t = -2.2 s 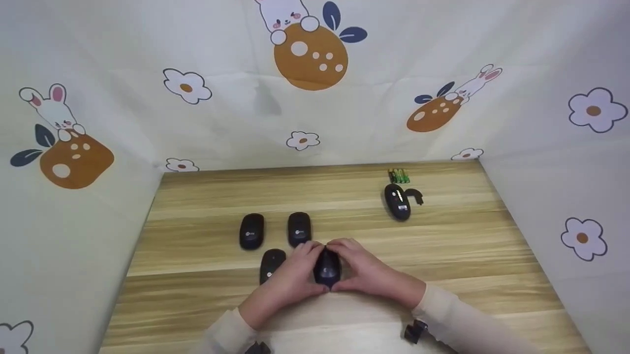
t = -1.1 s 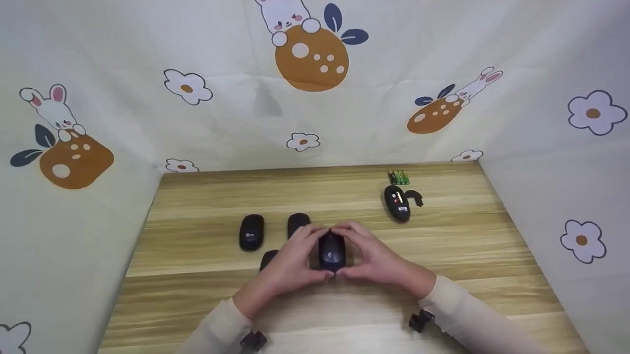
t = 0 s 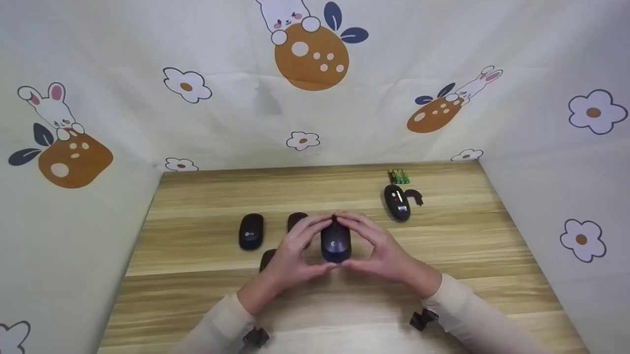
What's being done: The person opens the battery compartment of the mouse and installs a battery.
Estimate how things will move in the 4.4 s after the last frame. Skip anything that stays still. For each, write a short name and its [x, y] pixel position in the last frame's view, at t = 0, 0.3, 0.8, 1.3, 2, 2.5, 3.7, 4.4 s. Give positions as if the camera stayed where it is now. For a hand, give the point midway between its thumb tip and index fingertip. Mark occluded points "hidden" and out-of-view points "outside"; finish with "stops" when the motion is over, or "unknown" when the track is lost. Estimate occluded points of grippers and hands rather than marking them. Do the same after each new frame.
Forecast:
black wireless mouse: [336, 241] [336, 240] [338, 240] [339, 240] [339, 244] [340, 247] [341, 251] [342, 252]
black battery cover: hidden hidden hidden hidden [341, 232] [342, 233] [347, 227] [367, 212]
right hand: [335, 245] [337, 246] [340, 245] [341, 241] [338, 240] [339, 241] [343, 233] [364, 216]

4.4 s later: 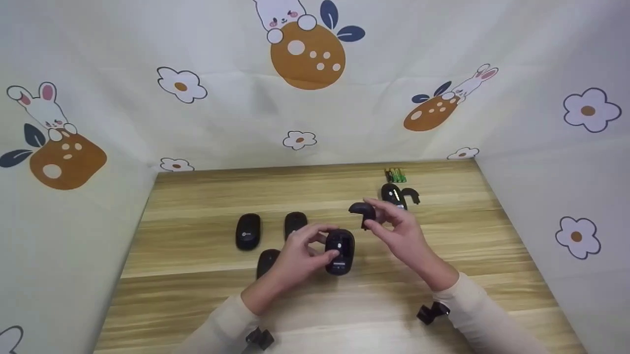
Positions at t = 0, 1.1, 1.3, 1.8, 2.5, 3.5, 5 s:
black battery cover: [364, 211] [431, 188] [434, 186] [434, 187] [431, 189] stops
right hand: [361, 215] [428, 191] [430, 189] [431, 188] [427, 191] [426, 191] [399, 177]

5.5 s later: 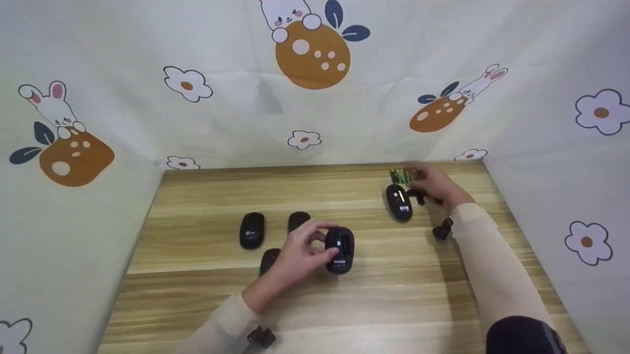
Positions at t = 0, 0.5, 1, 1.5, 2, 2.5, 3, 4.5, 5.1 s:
green and gold battery: [408, 175] [419, 168] [412, 176] [390, 189] [369, 207] [358, 218] [349, 225] [348, 236] [348, 235]
right hand: [401, 179] [414, 171] [406, 178] [384, 191] [366, 207] [355, 218] [345, 225] [340, 229] [339, 229]

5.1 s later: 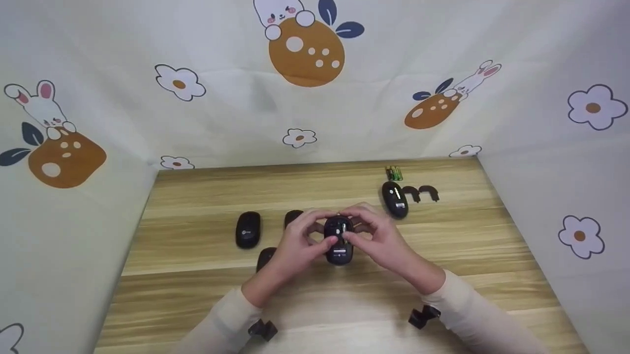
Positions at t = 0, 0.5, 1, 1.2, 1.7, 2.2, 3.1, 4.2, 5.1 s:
black wireless mouse: [339, 240] [341, 237] [351, 227] [354, 226] [362, 222] [363, 217] [366, 205] [373, 200] [373, 203]
green and gold battery: [345, 233] [346, 229] [356, 220] [361, 222] [366, 219] [370, 216] [373, 202] [378, 193] [377, 197]
left hand: [334, 229] [335, 226] [343, 230] [349, 227] [355, 222] [357, 215] [358, 201] [366, 205] [366, 209]
right hand: [336, 227] [340, 239] [350, 230] [352, 223] [355, 220] [358, 211] [368, 209] stops

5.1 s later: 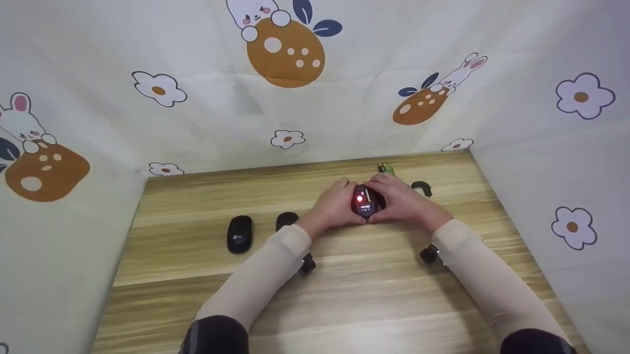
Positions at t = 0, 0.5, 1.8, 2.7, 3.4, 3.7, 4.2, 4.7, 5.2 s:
black wireless mouse: [286, 222] [286, 222] [286, 222] [288, 231] [301, 237] [308, 240] [320, 246] [323, 252] [324, 250]
left hand: [358, 208] [357, 209] [294, 222] [283, 234] [298, 241] [305, 242] [315, 247] [319, 253] [320, 251]
right hand: [362, 206] [361, 207] [330, 225] [287, 235] [298, 241] [307, 243] [318, 248] [325, 254] [326, 252]

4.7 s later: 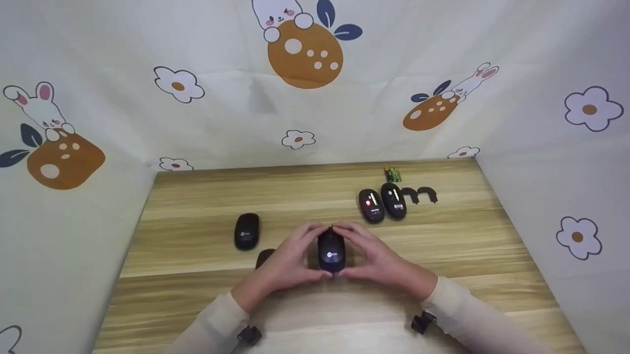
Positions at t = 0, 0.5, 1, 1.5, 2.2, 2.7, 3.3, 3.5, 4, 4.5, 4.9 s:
left hand: [326, 253] [327, 250] [328, 248] [326, 247] [331, 245] [332, 240] [333, 244] [335, 246] stops
right hand: [332, 254] [333, 252] [335, 251] [337, 248] [337, 245] [338, 241] [338, 234] stops

